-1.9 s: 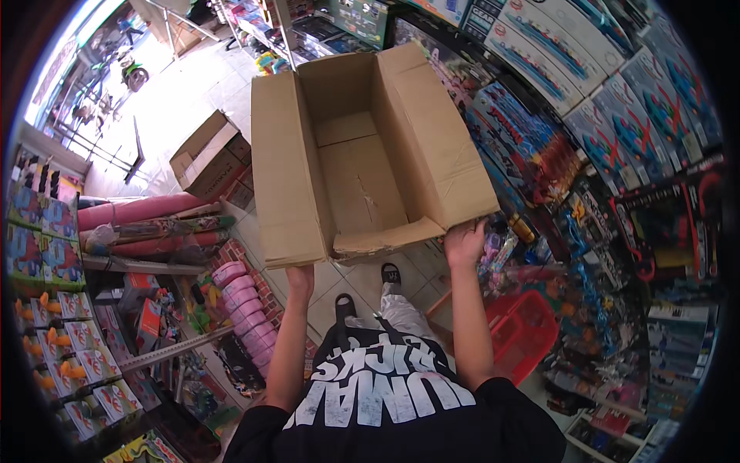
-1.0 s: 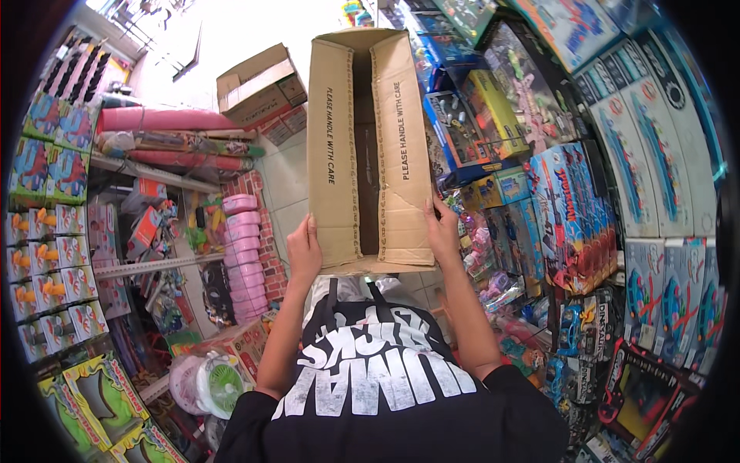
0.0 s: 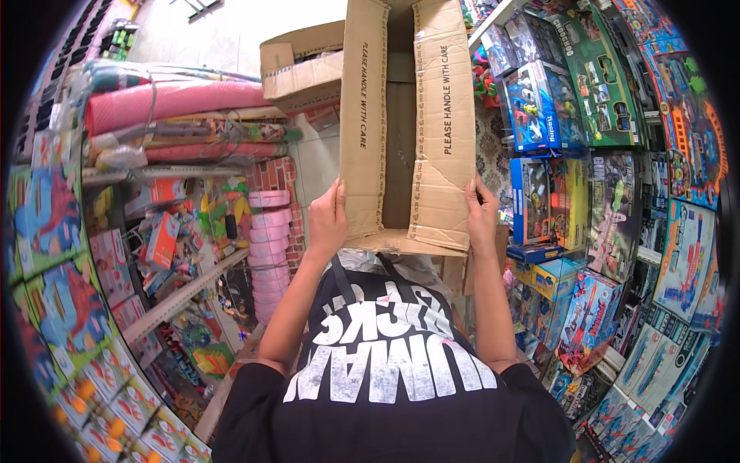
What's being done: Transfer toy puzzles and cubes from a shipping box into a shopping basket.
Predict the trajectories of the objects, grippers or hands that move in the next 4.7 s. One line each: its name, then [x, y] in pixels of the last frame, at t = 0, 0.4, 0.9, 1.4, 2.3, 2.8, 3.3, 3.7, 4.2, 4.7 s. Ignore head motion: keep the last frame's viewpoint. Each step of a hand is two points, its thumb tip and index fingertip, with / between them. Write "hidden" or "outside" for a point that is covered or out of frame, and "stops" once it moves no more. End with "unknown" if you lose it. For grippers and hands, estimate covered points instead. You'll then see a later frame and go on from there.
empty long cardboard box: [405, 133] [442, 48] [432, 33] [438, 47] stops
cardboard box of puzzle cubes: [303, 67] [303, 67] [303, 67] [303, 67] [316, 73] [322, 80] [318, 74] [348, 92] [454, 201] [504, 289]
left hand: [343, 187]/[342, 179] [397, 82]/[394, 78] [405, 64]/[400, 59] [411, 97]/[408, 95] [268, 111]/[267, 116] [267, 94]/[268, 101] [252, 77]/[253, 84] [271, 55]/[267, 65] [416, 96]/[399, 101] [516, 207]/[509, 203]
right hand: [469, 183]/[468, 170] [493, 95]/[492, 91] [476, 62]/[473, 62] [485, 101]/[484, 96] [387, 79]/[386, 91] [380, 69]/[384, 73] [389, 75]/[390, 81] [423, 140]/[421, 148] [478, 307]/[474, 305] [476, 367]/[471, 365]

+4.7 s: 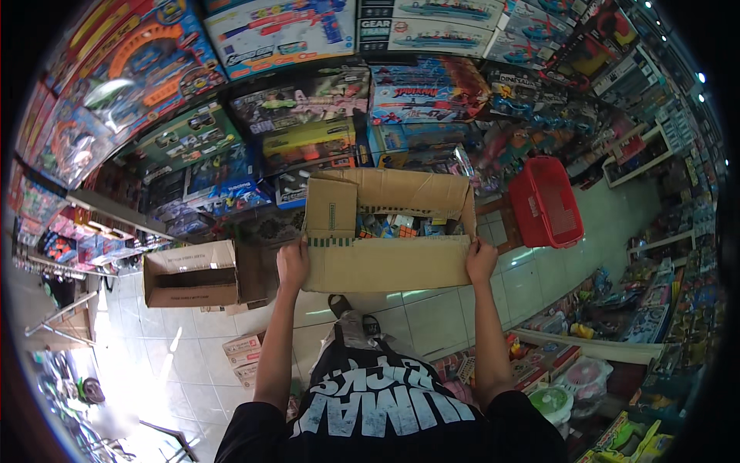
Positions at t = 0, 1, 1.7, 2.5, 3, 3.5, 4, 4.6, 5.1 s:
cardboard box of puzzle cubes: [388, 229] [404, 230] [400, 249] [380, 237] [354, 232] [375, 235] [384, 231] [398, 212] [396, 219]
left hand: [304, 241]/[303, 245] [332, 243]/[327, 234] [336, 306]/[332, 284] [327, 263]/[325, 237] [289, 247]/[288, 236] [309, 257]/[310, 238] [346, 223]/[346, 210] [358, 213]/[340, 197] [330, 180]/[333, 167]
right hand: [476, 239]/[476, 241] [470, 246]/[475, 239] [444, 294]/[452, 281] [358, 249]/[372, 234] [302, 258]/[315, 242] [310, 267]/[321, 251] [431, 222]/[432, 217] [436, 207]/[443, 204] [446, 187]/[450, 175]

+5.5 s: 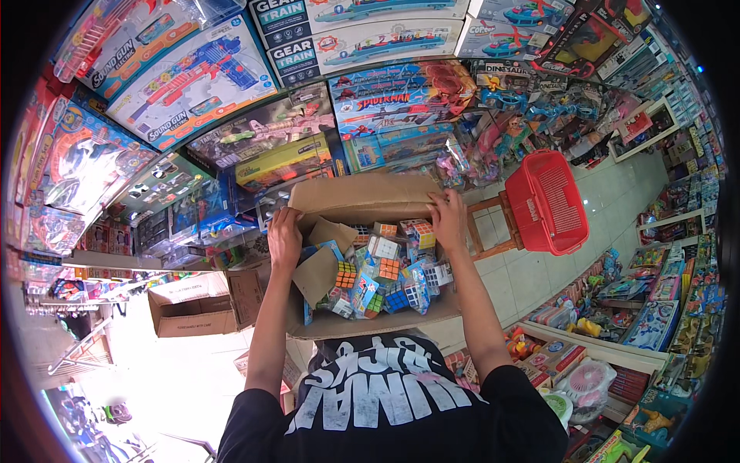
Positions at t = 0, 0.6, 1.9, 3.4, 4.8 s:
blue carded Magic cube pack: [365, 294] [365, 294] [380, 284] [296, 295] hidden
blue carded Magic cube pack: [316, 274] [316, 274] [316, 274] [330, 261] [436, 338]
left hand: [294, 222]/[298, 215] [294, 208]/[294, 203] [354, 297]/[363, 290] [301, 308]/[298, 295] [422, 349]/[424, 312]
right hand: [434, 205]/[436, 196] [431, 183]/[430, 174] [389, 328]/[392, 310] [341, 292]/[340, 273] [458, 322]/[467, 306]

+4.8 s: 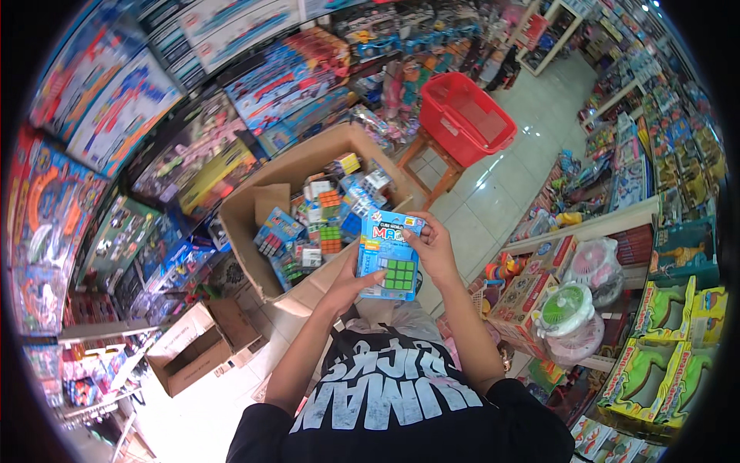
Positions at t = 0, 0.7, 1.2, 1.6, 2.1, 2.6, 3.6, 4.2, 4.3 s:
blue carded Magic cube pack: hidden [453, 177] [473, 137] [468, 117] [454, 140] [431, 165] hidden hidden hidden
blue carded Magic cube pack: [390, 256] [497, 192] [512, 147] [505, 122] [478, 129] [459, 146] [469, 138] stops
left hand: [381, 271]/[374, 243] [465, 195]/[446, 183] [479, 150]/[465, 138] [475, 125]/[463, 119] [450, 128]/[449, 137] [433, 168]/[433, 171] [458, 143]/[451, 140] [414, 235]/[404, 241] [413, 245]/[404, 252]
right hand: [405, 233]/[408, 217] [497, 208]/[499, 200] [503, 159]/[513, 159] [501, 131]/[512, 135] [478, 122]/[469, 128] [456, 139]/[452, 149] [483, 137]/[488, 133] [484, 245]/[484, 248] [482, 241]/[481, 244]

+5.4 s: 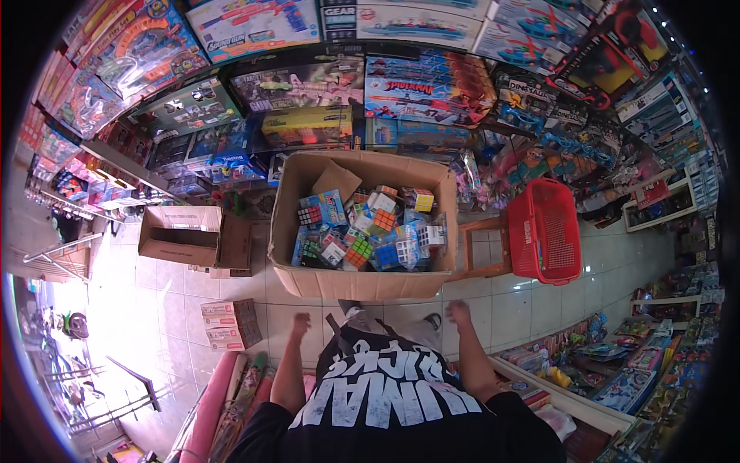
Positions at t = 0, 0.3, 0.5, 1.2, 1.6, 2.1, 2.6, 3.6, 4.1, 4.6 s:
plastic-wrapped puzzle cube: [384, 220] [384, 220] [384, 220] [359, 225] [336, 235] [351, 232] [422, 236] [545, 262] [541, 228] [508, 234]
plastic-wrapped puzzle cube: [360, 251] [360, 251] [360, 251] [360, 251] [362, 246] [374, 235] [442, 251] [543, 271] [541, 236] [517, 238]
left hand: [310, 311]/[312, 311] [246, 242]/[248, 238] [300, 209]/[302, 203] [350, 223]/[350, 218] [345, 242]/[332, 219] [349, 232]/[352, 222] [410, 242]/[412, 226] [543, 266]/[534, 252] [550, 231]/[533, 225] [522, 234]/[509, 226]
right hand: [454, 302]/[453, 304] [475, 247]/[479, 244] [410, 229]/[418, 214] [356, 245]/[372, 224] [356, 260]/[372, 243] [381, 244]/[390, 236] [429, 271]/[450, 253] [552, 271]/[541, 269] [544, 237]/[536, 241] [514, 234]/[517, 237]

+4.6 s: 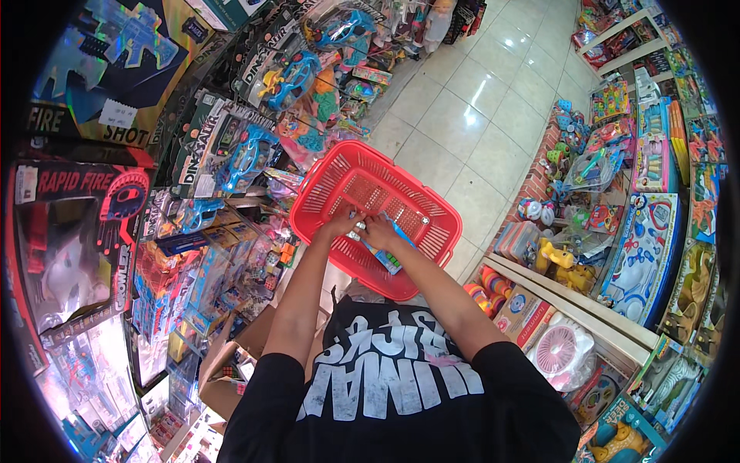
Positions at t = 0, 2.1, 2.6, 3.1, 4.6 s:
plastic-wrapped puzzle cube with white face: hidden hidden hidden [270, 401] [250, 420]
left hand: [366, 211]/[353, 203] [385, 367]/[385, 367] [372, 384]/[377, 382] [294, 435]/[294, 430] [240, 427]/[241, 422]
right hand: [356, 229]/[367, 214] [430, 278]/[433, 275] [412, 282]/[414, 278] [313, 310]/[311, 308] [264, 386]/[263, 378]

